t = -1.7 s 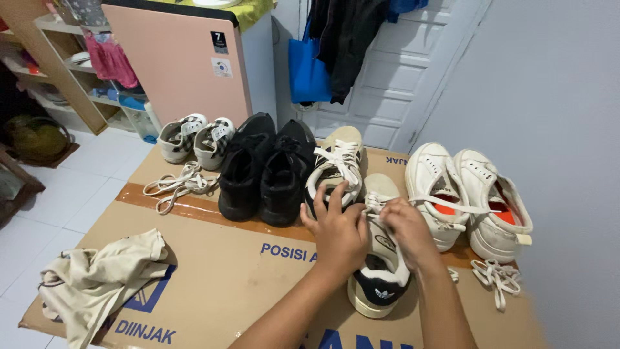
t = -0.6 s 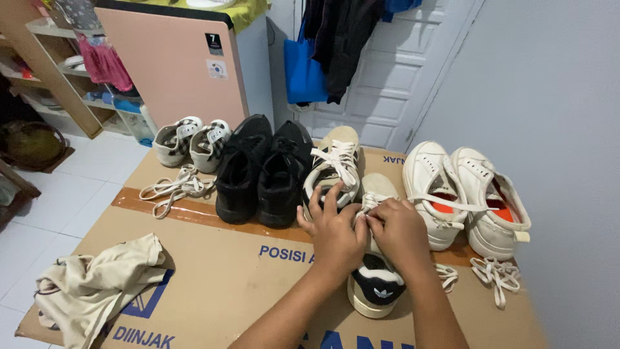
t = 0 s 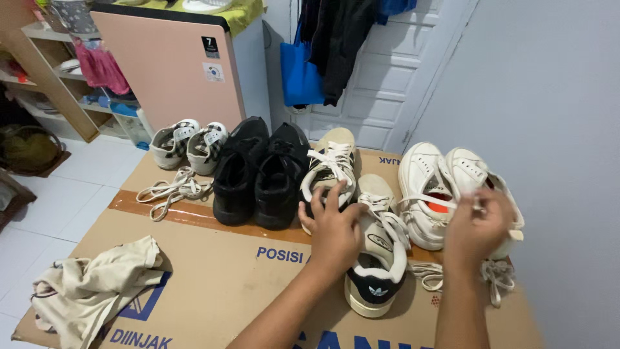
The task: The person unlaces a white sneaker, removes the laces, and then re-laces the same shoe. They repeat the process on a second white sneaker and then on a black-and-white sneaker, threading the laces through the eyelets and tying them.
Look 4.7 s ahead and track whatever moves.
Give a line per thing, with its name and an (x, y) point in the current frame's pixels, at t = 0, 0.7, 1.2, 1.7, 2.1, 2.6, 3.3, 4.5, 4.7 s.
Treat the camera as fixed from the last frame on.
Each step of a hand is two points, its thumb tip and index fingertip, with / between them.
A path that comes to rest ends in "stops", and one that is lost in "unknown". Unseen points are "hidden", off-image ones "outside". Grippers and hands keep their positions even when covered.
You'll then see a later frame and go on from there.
white shoelace: (399, 207) (390, 216) (384, 217) (365, 208) (390, 216) (378, 211) (360, 209) stops
left hand: (355, 224)/(366, 210) (366, 228)/(380, 221) (374, 222)/(359, 224) (313, 187)/(317, 181) (382, 237)/(376, 215) (355, 206)/(355, 203) (312, 187)/(304, 167) (332, 199)/(325, 184) (363, 238)/(356, 218)
right hand: (463, 201)/(472, 195) (398, 224)/(401, 222) (399, 224)/(403, 225) (396, 227)/(400, 227) (396, 229)/(399, 231) (398, 228)/(399, 231) (395, 229)/(398, 231) (377, 229)/(377, 209) (369, 230)/(368, 215)

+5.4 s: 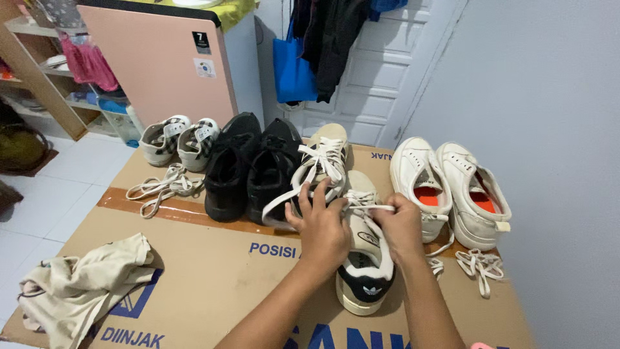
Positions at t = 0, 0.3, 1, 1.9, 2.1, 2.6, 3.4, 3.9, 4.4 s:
white shoelace: (364, 204) (370, 205) (362, 201) (353, 201) (363, 201) (379, 201) (364, 200) (371, 201) (356, 202)
right hand: (370, 210)/(381, 211) (391, 209)/(395, 197) (377, 202)/(379, 201) (357, 208)/(359, 205) (377, 200)/(378, 201) (429, 199)/(436, 202) (379, 201)/(381, 201) (402, 195)/(406, 196) (362, 212)/(368, 204)

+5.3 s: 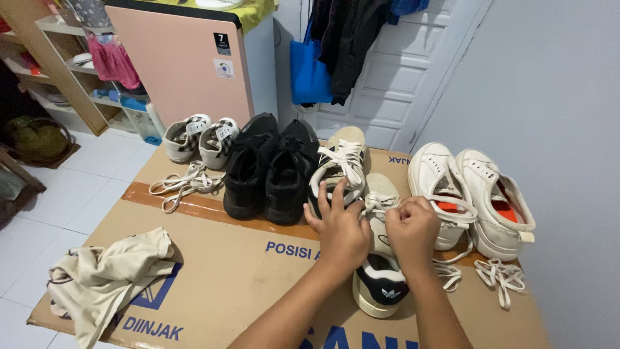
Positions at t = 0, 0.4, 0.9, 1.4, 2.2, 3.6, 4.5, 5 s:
beige sneaker with black heel: (379, 248) (383, 248) (383, 247) (383, 247) (384, 247) (386, 259) stops
white shoelace: (380, 204) (378, 205) (397, 205) (392, 205) (391, 208) (394, 214) (397, 217) (392, 216)
left hand: (364, 222)/(364, 207) (366, 220)/(365, 206) (361, 224)/(373, 210) (364, 226)/(377, 210) (380, 215)/(374, 209) (375, 213)/(376, 211) (379, 232)/(385, 223) (376, 213)/(377, 210)
right hand: (395, 212)/(398, 219) (390, 202)/(385, 208) (463, 193)/(473, 195) (393, 223)/(401, 218) (402, 214)/(405, 214) (402, 224)/(412, 233) stops

